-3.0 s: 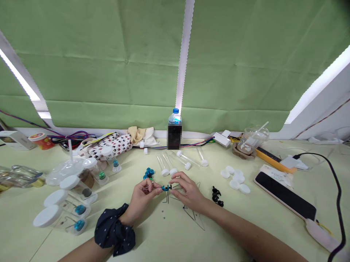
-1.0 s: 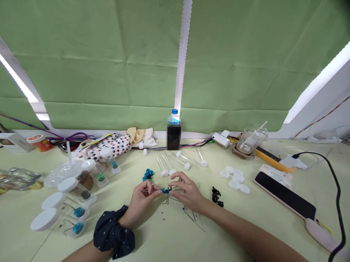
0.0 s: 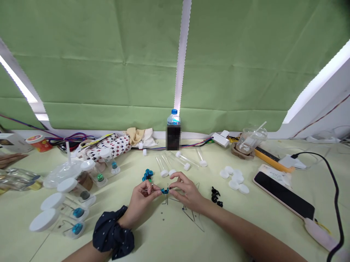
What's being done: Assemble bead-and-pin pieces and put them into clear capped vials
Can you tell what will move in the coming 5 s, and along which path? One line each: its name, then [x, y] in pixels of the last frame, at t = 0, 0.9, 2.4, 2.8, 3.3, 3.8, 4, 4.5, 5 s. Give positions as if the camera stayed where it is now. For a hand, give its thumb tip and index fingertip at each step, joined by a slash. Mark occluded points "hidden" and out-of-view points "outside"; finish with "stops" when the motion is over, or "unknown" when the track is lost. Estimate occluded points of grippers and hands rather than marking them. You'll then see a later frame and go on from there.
blue bead-and-pin piece with black end: [165, 191] [165, 192] [175, 204] [176, 216] [178, 237] [182, 256] [183, 261] [181, 261] [179, 259]
left hand: [161, 191]/[150, 194] [161, 192]/[150, 195] [169, 208]/[157, 209] [171, 222]/[157, 221] [172, 240]/[156, 241] [174, 259]/outside outside outside [172, 260]/outside
right hand: [172, 193]/[169, 189] [172, 194]/[170, 189] [180, 200]/[179, 204] [183, 206]/[180, 204] [187, 247]/[184, 231] outside/[189, 247] outside/[191, 254] outside/[189, 256] outside/[188, 250]

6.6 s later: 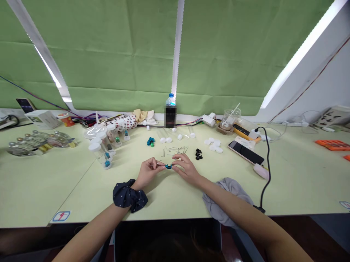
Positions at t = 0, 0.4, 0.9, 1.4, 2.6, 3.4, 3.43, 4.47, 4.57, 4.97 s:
blue bead-and-pin piece with black end: [168, 167] [168, 167] [168, 167] [168, 167] [169, 166] hidden hidden [178, 168] stops
clear vial with white cap: [162, 136] [162, 136] [162, 136] [162, 136] [162, 136] [162, 136] [162, 136] [164, 133] [164, 133] [163, 149]
left hand: [165, 167]/[155, 169] [164, 167]/[155, 169] [164, 167]/[155, 169] [164, 167]/[155, 169] [165, 168]/[162, 167] [178, 165]/[181, 166] [179, 165]/[182, 166] [170, 136]/[169, 136] [171, 136]/[170, 137] [161, 139]/[158, 136]
right hand: [173, 168]/[172, 166] [173, 170]/[172, 165] [172, 171]/[171, 163] [173, 169]/[172, 165] [174, 168]/[172, 165] [178, 165]/[174, 160] stops

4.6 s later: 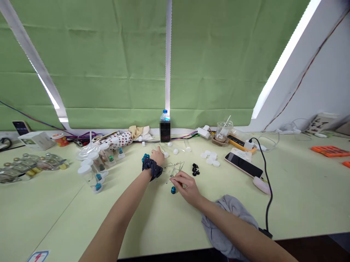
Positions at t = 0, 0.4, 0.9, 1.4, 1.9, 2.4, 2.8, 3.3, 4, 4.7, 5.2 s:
blue bead-and-pin piece with black end: [173, 189] [173, 189] [172, 190] [170, 158] [163, 167] [160, 169] [160, 170] [160, 169] [159, 171] [157, 176] [155, 177]
clear vial with white cap: [159, 149] [158, 166] [151, 162] [152, 165] [156, 169] [156, 169] [156, 170] [155, 169] [155, 172] [158, 175] [158, 177]
left hand: [166, 152]/[166, 153] [157, 155]/[153, 152] [145, 171]/[148, 163] [147, 175]/[149, 166] [147, 175]/[149, 166] [148, 176]/[149, 167] [148, 177]/[149, 168] [148, 175]/[149, 167] [149, 176]/[150, 168] [151, 181]/[153, 173] [153, 183]/[154, 174]
right hand: [174, 182]/[170, 182] [173, 183]/[171, 184] [172, 182]/[171, 184] [185, 154]/[183, 154] [177, 163]/[175, 165] [175, 166]/[174, 169] [176, 167]/[175, 169] [175, 168]/[172, 167] [174, 171]/[170, 169] [173, 175]/[172, 173] [170, 177]/[174, 175]

